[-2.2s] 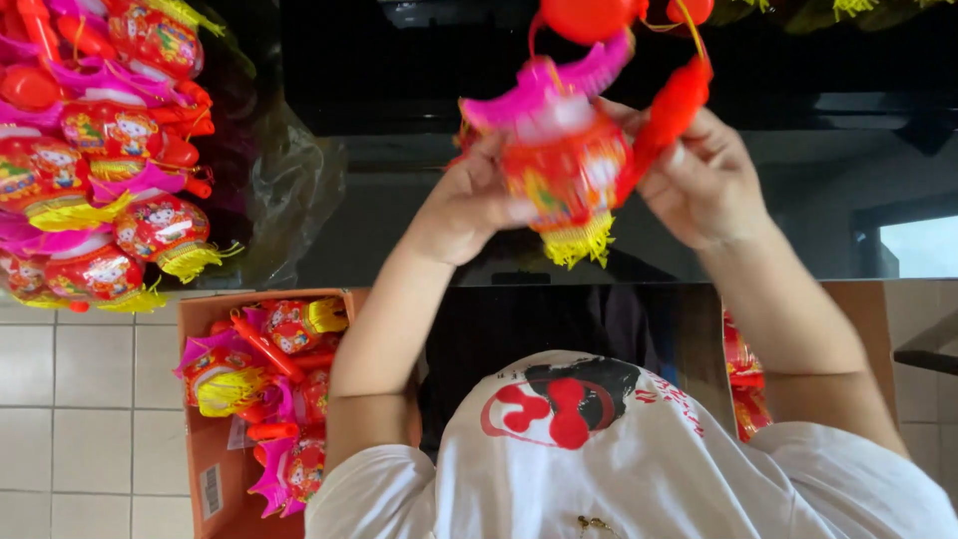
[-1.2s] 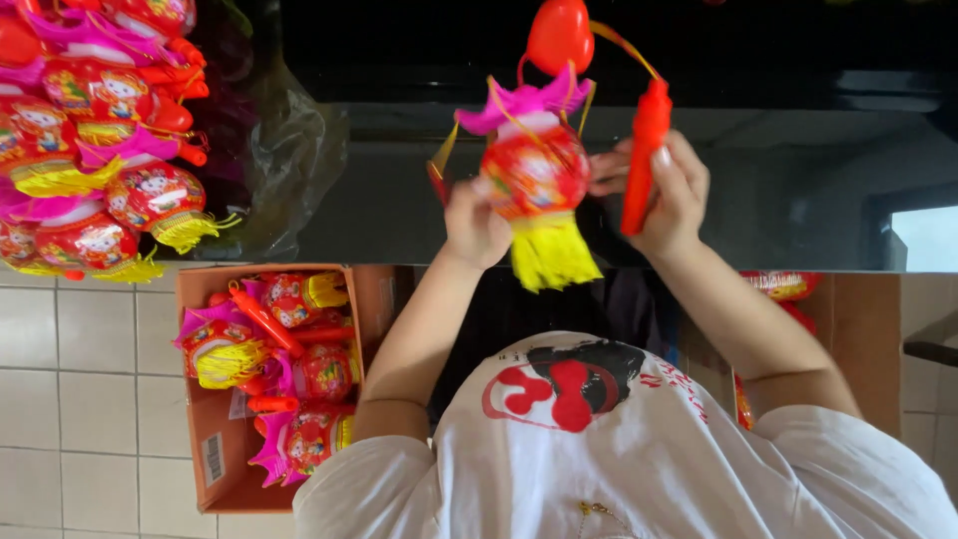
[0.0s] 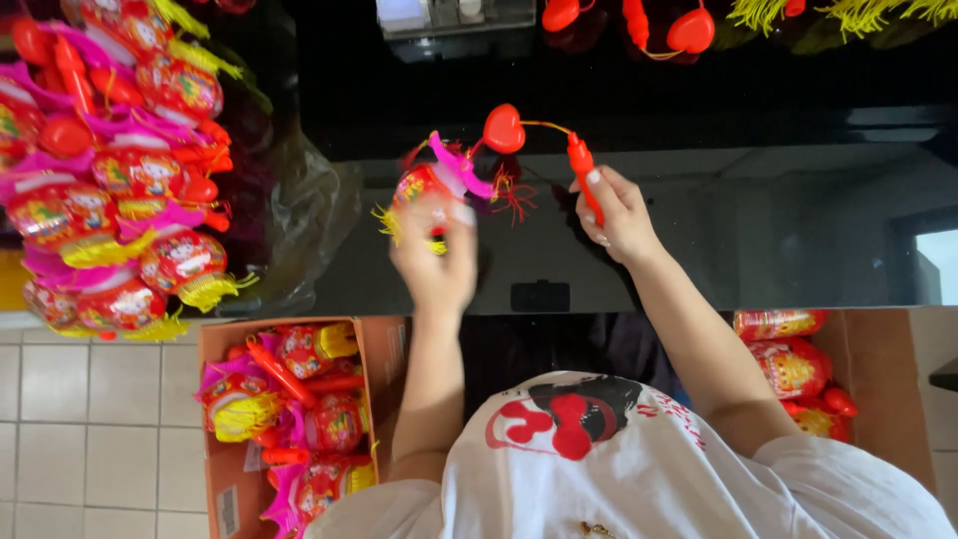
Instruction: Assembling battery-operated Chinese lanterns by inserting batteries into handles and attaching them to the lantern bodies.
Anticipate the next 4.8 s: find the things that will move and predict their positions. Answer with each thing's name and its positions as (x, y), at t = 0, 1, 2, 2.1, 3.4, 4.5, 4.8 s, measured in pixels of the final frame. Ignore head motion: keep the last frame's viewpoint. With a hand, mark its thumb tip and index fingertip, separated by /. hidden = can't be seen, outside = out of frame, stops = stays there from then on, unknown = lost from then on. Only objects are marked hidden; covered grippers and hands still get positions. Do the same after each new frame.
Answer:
red lantern with pink roof: (431, 189) (370, 112) stops
red lantern handle tube: (587, 180) (571, 158) (581, 132) (583, 127) (580, 133) (574, 138) (553, 161)
left hand: (449, 214)/(449, 205) (544, 137)/(556, 113) (539, 121)/(542, 111) (541, 121)/(544, 108) (536, 113)/(526, 118) (527, 106)/(533, 120) (501, 97)/(526, 110)
right hand: (593, 173)/(574, 185) (588, 145)/(566, 164) (591, 142)/(595, 125) (594, 137)/(601, 116) (602, 138)/(598, 148) (584, 149)/(591, 132) (560, 175)/(554, 169)

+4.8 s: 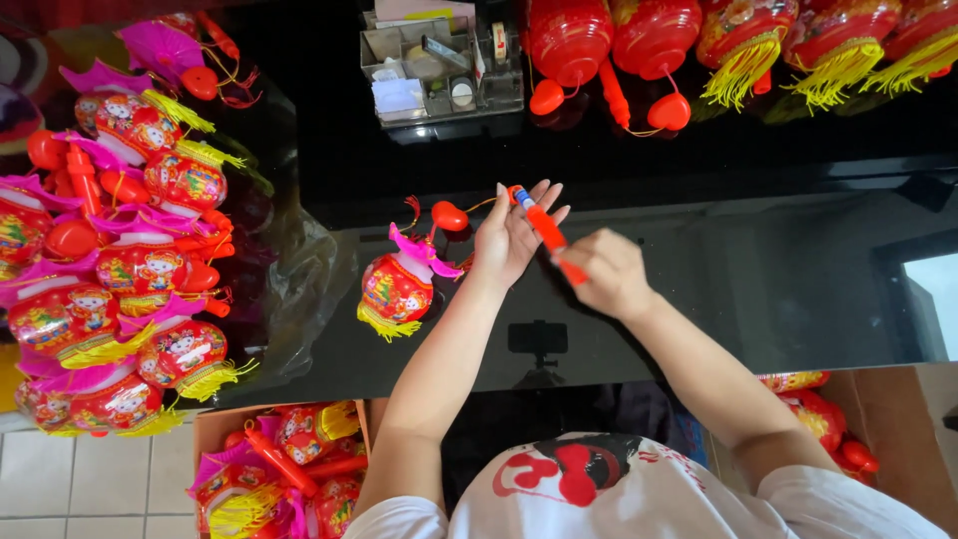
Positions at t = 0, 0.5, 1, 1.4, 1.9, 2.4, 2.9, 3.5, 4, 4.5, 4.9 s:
red lantern handle tube: (555, 244) (550, 265) (661, 191) (563, 231) (575, 227) (604, 200) (575, 236) (552, 225) (558, 228) (558, 217) (556, 218)
blue and white AA battery: (524, 199) (519, 229) (541, 248) (542, 238) (555, 230) (533, 230) stops
blue and white AA battery: hidden hidden (563, 237) (567, 228) (572, 217) (578, 204) (569, 202) stops
left hand: (501, 183)/(526, 194) (514, 187)/(543, 202) (556, 202)/(576, 217) (534, 201)/(564, 201) (517, 192)/(540, 187) (516, 188)/(525, 176) (520, 194)/(530, 193) (521, 197)/(528, 180) (520, 199)/(525, 177) stops
right hand: (563, 256)/(557, 252) (540, 280)/(546, 262) (675, 170)/(669, 166) (537, 250)/(556, 212) (556, 238)/(554, 214) (583, 201)/(590, 178) (564, 244)/(572, 238) (560, 239)/(560, 244) (559, 241)/(569, 236) (568, 232)/(574, 216) (565, 236)/(571, 228)

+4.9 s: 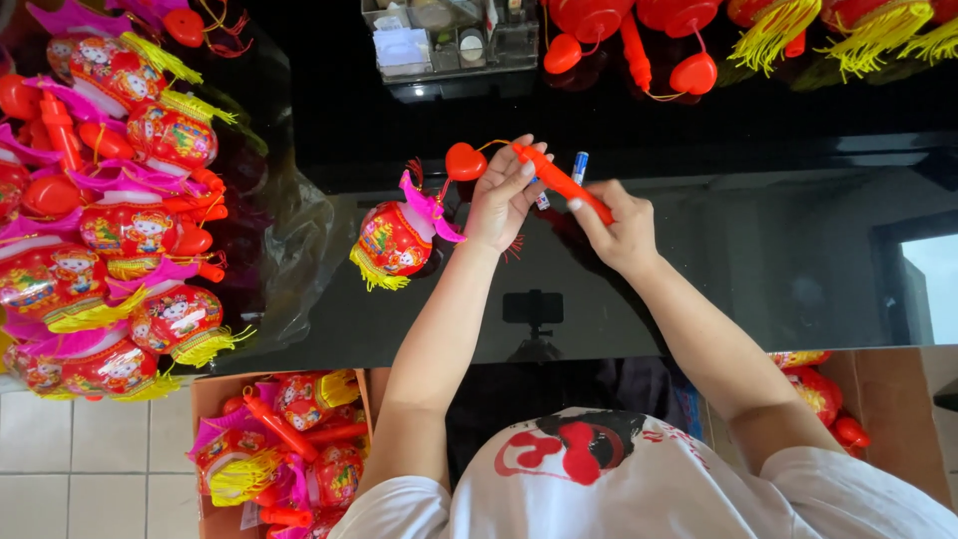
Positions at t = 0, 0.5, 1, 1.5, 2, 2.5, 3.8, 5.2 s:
red lantern with pink roof: (397, 238) (397, 238) (397, 238) (397, 238) (461, 266) (583, 298) (531, 262) (347, 388)
red lantern handle tube: (567, 186) (567, 190) (569, 189) (568, 181) (599, 205) (650, 217) (570, 217) (312, 373)
left hand: (530, 168)/(528, 139) (528, 165)/(524, 139) (531, 168)/(527, 141) (540, 177)/(534, 144) (503, 295)/(455, 233) (566, 318)/(530, 236) (487, 255)/(507, 245) (327, 436)/(316, 440)
right hand: (575, 205)/(582, 197) (567, 208)/(582, 188) (569, 206)/(585, 190) (579, 196)/(580, 180) (631, 233)/(618, 201) (669, 233)/(630, 216) (575, 253)/(564, 250) (332, 375)/(295, 372)

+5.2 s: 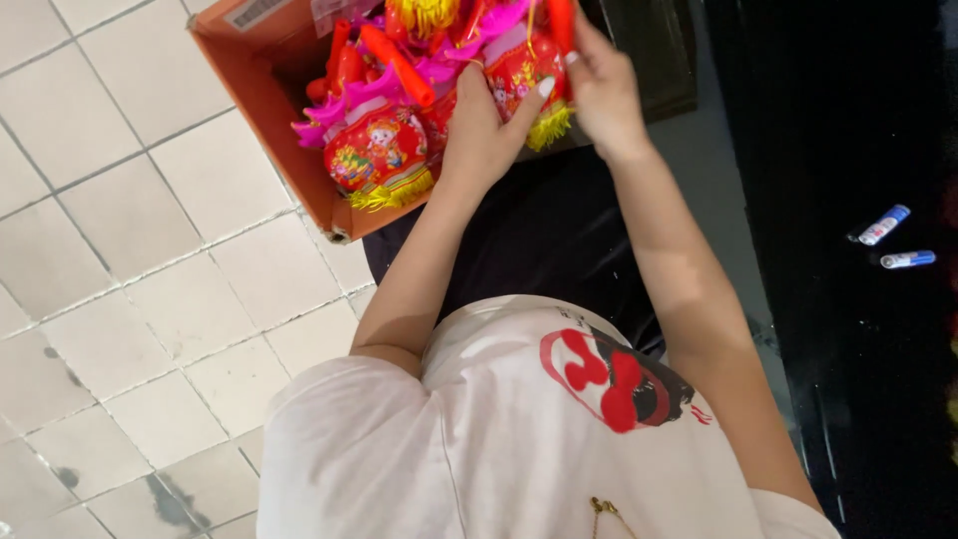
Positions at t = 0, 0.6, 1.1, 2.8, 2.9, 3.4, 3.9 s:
red lantern with pink roof: (524, 75) (514, 86) (492, 79) stops
red lantern handle tube: (560, 22) (541, 33) stops
left hand: (547, 89)/(499, 69) (561, 94)/(519, 47) (819, 125)/(842, 33) unknown
right hand: (566, 53)/outside (740, 87)/(768, 56) (879, 96)/(949, 81) (904, 83)/(933, 69) (898, 85)/(927, 71) (902, 101)/outside outside

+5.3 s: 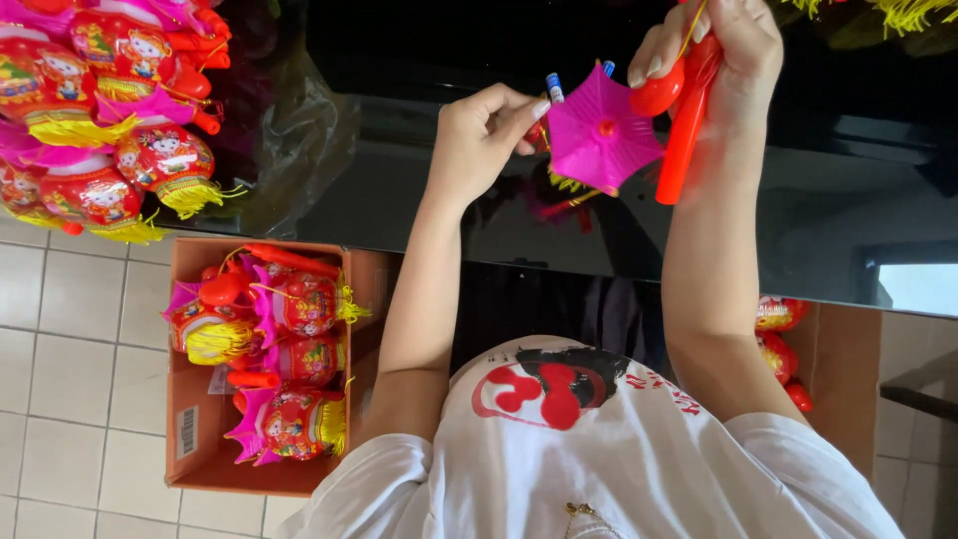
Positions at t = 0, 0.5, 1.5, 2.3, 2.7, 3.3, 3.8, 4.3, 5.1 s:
red lantern with pink roof: (599, 138) (614, 153) (607, 163) (565, 121) (528, 81) (509, 80) (489, 96) (505, 63) (573, 29)
red lantern handle tube: (687, 123) (697, 124) (701, 118) (696, 99) (614, 155) (635, 141) (610, 128) (579, 140) (618, 118)
left hand: (545, 108)/(542, 119) (568, 151)/(555, 70) (536, 126)/(555, 125) (530, 177)/(557, 117) (514, 140)/(523, 100) (486, 132)/(495, 84) (480, 115)/(501, 61) (487, 111)/(516, 56) (528, 100)/(550, 95)
right hand: outside/(699, 46) outside/(721, 33) outside/(713, 35) outside/(762, 13) (570, 109)/(577, 67) (619, 77)/(611, 81) (589, 64)/(582, 4) (536, 136)/(550, 68) (598, 25)/(608, 4)

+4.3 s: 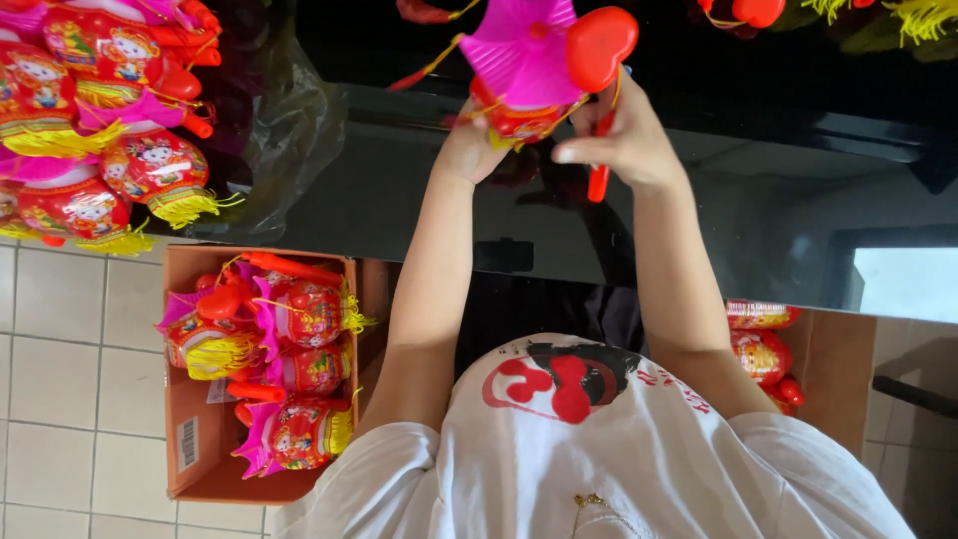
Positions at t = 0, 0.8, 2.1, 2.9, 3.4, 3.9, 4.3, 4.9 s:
red lantern with pink roof: (524, 72) (598, 39) (597, 29) (636, 85) (564, 80) (531, 56) (564, 69) (618, 77)
red lantern handle tube: (602, 157) (642, 134) (635, 128) (626, 140) (620, 147) (611, 175) (626, 162) (667, 159)
left hand: (505, 124)/(534, 63) (544, 108)/(564, 100) (557, 122)/(569, 130) (523, 103)/(534, 42) (534, 138)/(540, 57) (505, 101)/(510, 44) (560, 133)/(541, 74) (531, 114)/(535, 40)
right hand: (557, 153)/(572, 79) (627, 37)/(635, 12) (617, 10)/(631, 17) (634, 125)/(649, 25) (589, 128)/(624, 34) (562, 131)/(576, 107) (566, 118)/(578, 46) (611, 149)/(656, 10)

